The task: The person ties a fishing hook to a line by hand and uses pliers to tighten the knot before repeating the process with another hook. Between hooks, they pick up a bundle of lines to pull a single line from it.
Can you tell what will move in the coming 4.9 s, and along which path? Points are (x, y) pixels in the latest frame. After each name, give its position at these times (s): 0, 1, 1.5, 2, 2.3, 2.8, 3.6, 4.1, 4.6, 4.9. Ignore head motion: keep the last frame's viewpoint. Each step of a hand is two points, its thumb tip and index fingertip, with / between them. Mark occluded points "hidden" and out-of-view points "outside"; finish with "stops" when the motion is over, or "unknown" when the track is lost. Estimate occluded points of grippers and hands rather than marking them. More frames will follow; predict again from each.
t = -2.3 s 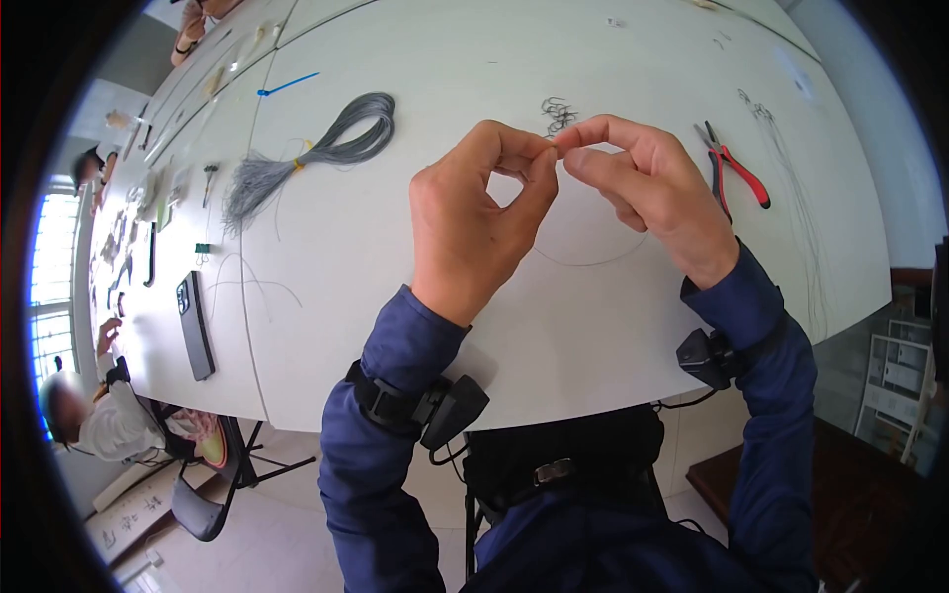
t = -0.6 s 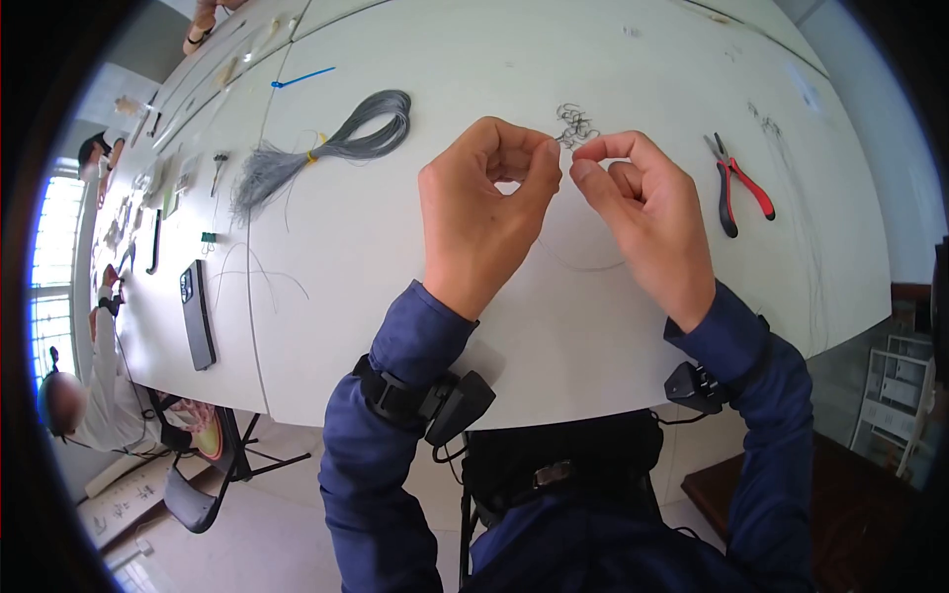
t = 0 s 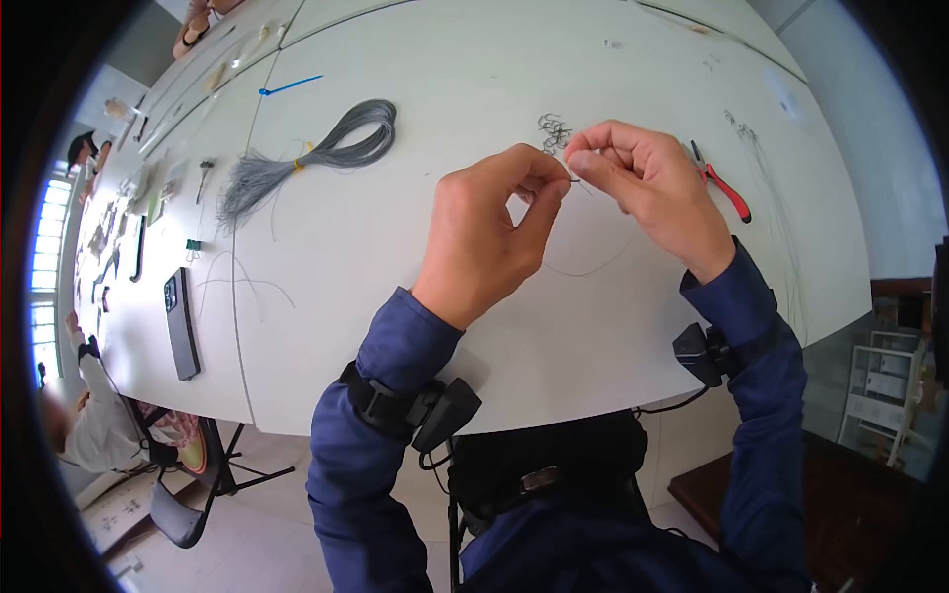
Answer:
small metal fishing hook: (574, 181) (582, 192) (579, 190) (570, 186) (573, 178) (558, 165) (552, 155) (524, 143) (541, 147) (540, 149)
single grey fishing line: (584, 273) (598, 282) (591, 280) (584, 289) (579, 284) (577, 264) (540, 241) (569, 174) (637, 201) (548, 171)
left hand: (555, 185)/(553, 182) (564, 197)/(559, 196) (563, 195)/(558, 194) (561, 193)/(554, 194) (561, 191)/(554, 188) (549, 173)/(543, 171) (537, 160)/(543, 167) (502, 144)/(520, 153) (523, 151)/(537, 158) (515, 153)/(532, 159)
right hand: (576, 161)/(575, 168) (586, 169)/(590, 165) (579, 173)/(582, 168) (581, 186)/(585, 176) (576, 176)/(573, 185) (587, 178)/(586, 161) (546, 225)/(537, 192) (577, 204)/(577, 222) (606, 200)/(632, 116) (559, 188)/(544, 193)

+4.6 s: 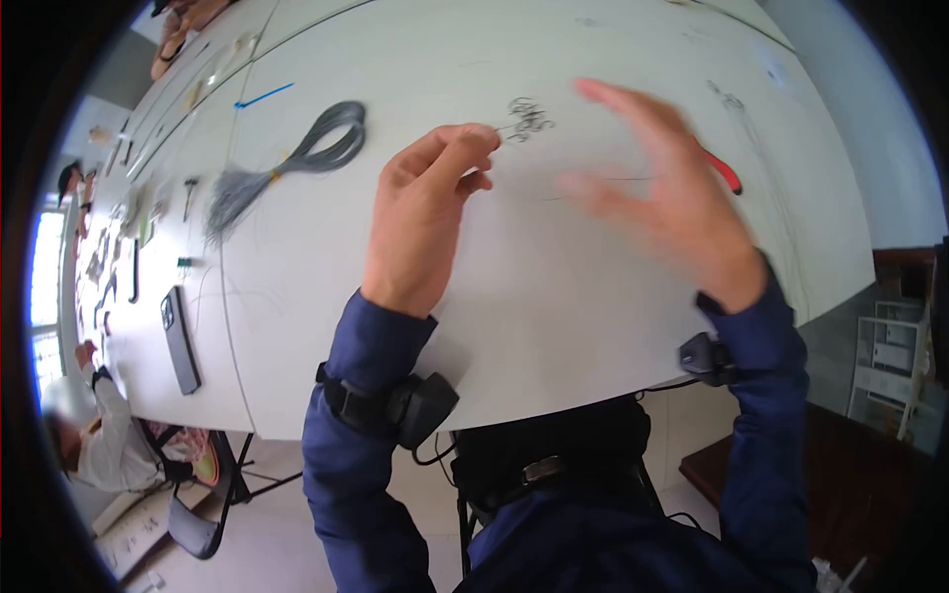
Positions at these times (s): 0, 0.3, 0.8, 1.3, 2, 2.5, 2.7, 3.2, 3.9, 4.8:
red and black pliers: (718, 166) (718, 166) (718, 166) (718, 166) (650, 153) (542, 185) (544, 187) (669, 150) (873, 201) (816, 176)
small metal fishing hook: (501, 132) (502, 134) (504, 137) (512, 143) (515, 143) (508, 139) (505, 138) (507, 146) stops
single grey fishing line: (608, 179) (512, 157) (511, 158) (595, 186) (581, 196) (605, 158) (605, 155) (569, 114) (678, 125) (645, 195)
left hand: (482, 138)/(499, 144) (476, 142)/(495, 145) (483, 138)/(500, 146) (494, 148)/(503, 155) (509, 147)/(510, 162) (498, 143)/(501, 153) (495, 144)/(502, 155) (498, 150)/(501, 167) (506, 159)/(511, 175) (493, 147)/(512, 166)
right hand: (574, 180)/(596, 90) (525, 172)/(512, 179) (520, 162)/(514, 170) (682, 156)/(704, 123) (666, 154)/(649, 149) (557, 193)/(548, 201) (556, 193)/(549, 206) (679, 146)/(651, 162) (880, 187)/(864, 182) (806, 171)/(798, 160)

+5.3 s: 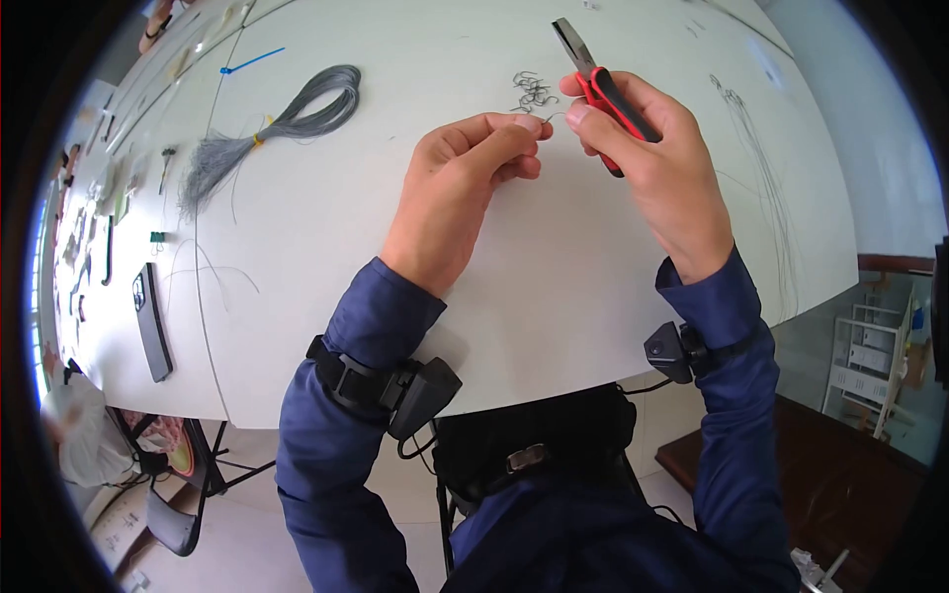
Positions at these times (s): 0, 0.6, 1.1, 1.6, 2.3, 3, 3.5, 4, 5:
red and black pliers: (599, 92) (590, 98) (586, 94) (645, 85) (579, 151) (469, 508) (562, 98) (566, 92) (558, 140)
small metal fishing hook: (546, 122) (548, 127) (550, 134) (529, 117) (526, 116) (513, 108) (523, 110) (535, 117) (485, 106)
single grey fishing line: (721, 172) (720, 173) (717, 169) (626, 159) (707, 170) (667, 164) (696, 167) (706, 133) (626, 93)
left hand: (525, 121)/(544, 142) (528, 125)/(548, 138) (529, 125)/(553, 139) (525, 121)/(533, 129) (522, 125)/(529, 129) (501, 115)/(509, 124) (504, 110)/(519, 114) (518, 117)/(536, 116) (466, 130)/(466, 103)
right hand: (577, 113)/(567, 98) (569, 115)/(557, 100) (571, 117)/(561, 99) (639, 95)/(623, 95) (585, 157)/(584, 187) (521, 581)/(444, 473) (540, 130)/(550, 105) (547, 108)/(537, 102) (570, 133)/(552, 155)

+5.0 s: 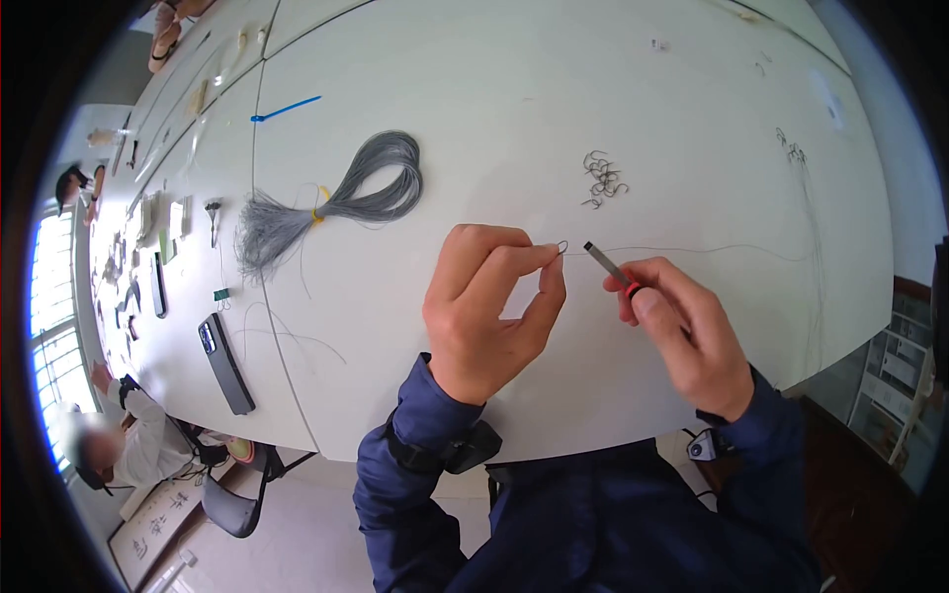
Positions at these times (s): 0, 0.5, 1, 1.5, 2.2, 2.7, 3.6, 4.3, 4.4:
red and black pliers: (627, 285) (608, 289) (605, 293) (628, 284) (614, 331) stops
small metal fishing hook: (562, 246) (563, 247) (559, 254) (536, 226) (598, 291) (609, 306) (607, 312) (598, 306) (557, 300)
single grey fishing line: (697, 249) (692, 251) (692, 252) (692, 251) (732, 266) (735, 275) (742, 277) (745, 285) (762, 301)
left hand: (543, 263)/(545, 253) (542, 266)/(551, 258) (542, 270)/(548, 262) (530, 237)/(532, 240) (584, 305)/(582, 297) (585, 320)/(590, 310) (585, 319)/(591, 318) (573, 315)/(582, 313) (528, 305)/(549, 301)
right hand: (638, 293)/(619, 290) (613, 300)/(605, 295) (607, 305)/(605, 300) (630, 314)/(629, 276) (613, 298)/(615, 289) (623, 313)/(625, 309) (624, 320)/(627, 314) (586, 363)/(606, 278) (592, 374)/(591, 321)

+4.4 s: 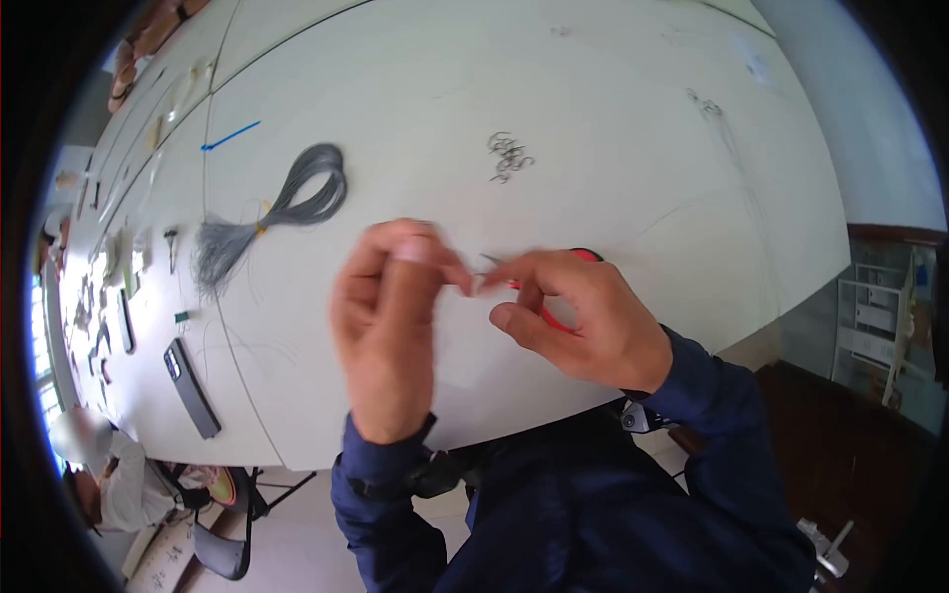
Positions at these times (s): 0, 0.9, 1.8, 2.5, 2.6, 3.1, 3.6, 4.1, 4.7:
small metal fishing hook: (440, 237) (494, 188) hidden hidden hidden hidden hidden hidden hidden
single grey fishing line: (664, 216) (695, 53) (769, 194) (741, 179) hidden hidden hidden hidden hidden
single grey fishing line: hidden hidden hidden hidden hidden hidden (348, 168) (345, 160) (476, 17)
left hand: (413, 243)/(434, 240) (467, 229)/(492, 204) (440, 237)/(465, 223) (279, 290)/(297, 273) (263, 281)/(269, 259) (264, 348)/(245, 314) (251, 262)/(237, 230) (256, 230)/(255, 217) (253, 228)/(251, 212)

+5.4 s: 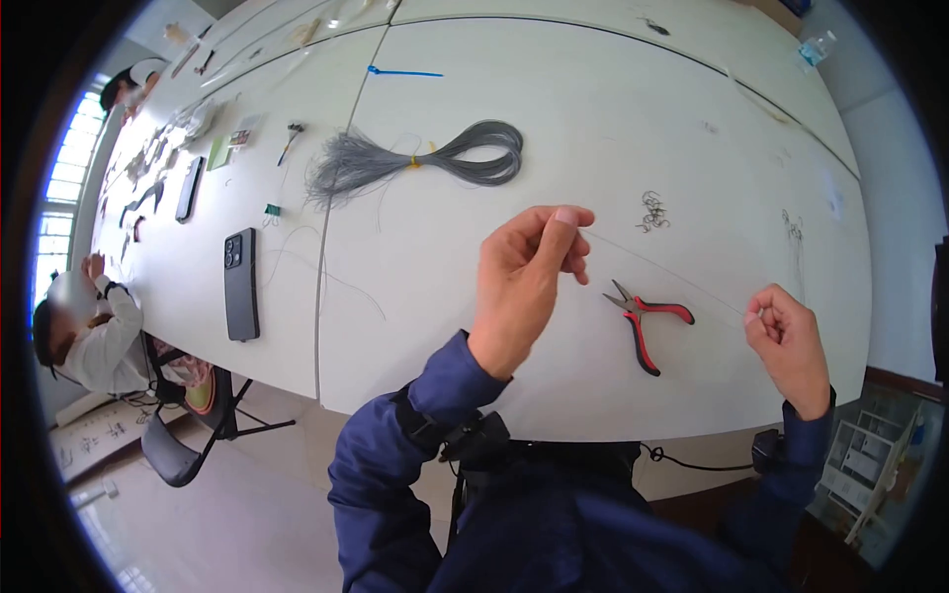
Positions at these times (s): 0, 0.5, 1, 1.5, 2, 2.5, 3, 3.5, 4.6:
single grey fishing line: (667, 270) (649, 262) (676, 241) (695, 218) (684, 219) (741, 275) (669, 228) (664, 224) (740, 275)
small metal fishing hook: hidden hidden hidden hidden (647, 200) (660, 218) (661, 231) (662, 224) (654, 224)
left hand: (572, 211)/(593, 226) (636, 269)/(633, 260) (646, 235)/(643, 228) (623, 197)/(626, 192) (641, 202)/(641, 199) (655, 215)/(647, 223) (648, 241)/(658, 224) (653, 229)/(651, 220) (643, 219)/(646, 229)
right hand: (747, 323)/(752, 324) (644, 274)/(629, 256) (685, 239)/(679, 247) (705, 225)/(697, 237) (696, 227)/(687, 239) (680, 226)/(668, 237) (670, 229)/(665, 240) (673, 223)/(662, 233) (666, 232)/(654, 246)

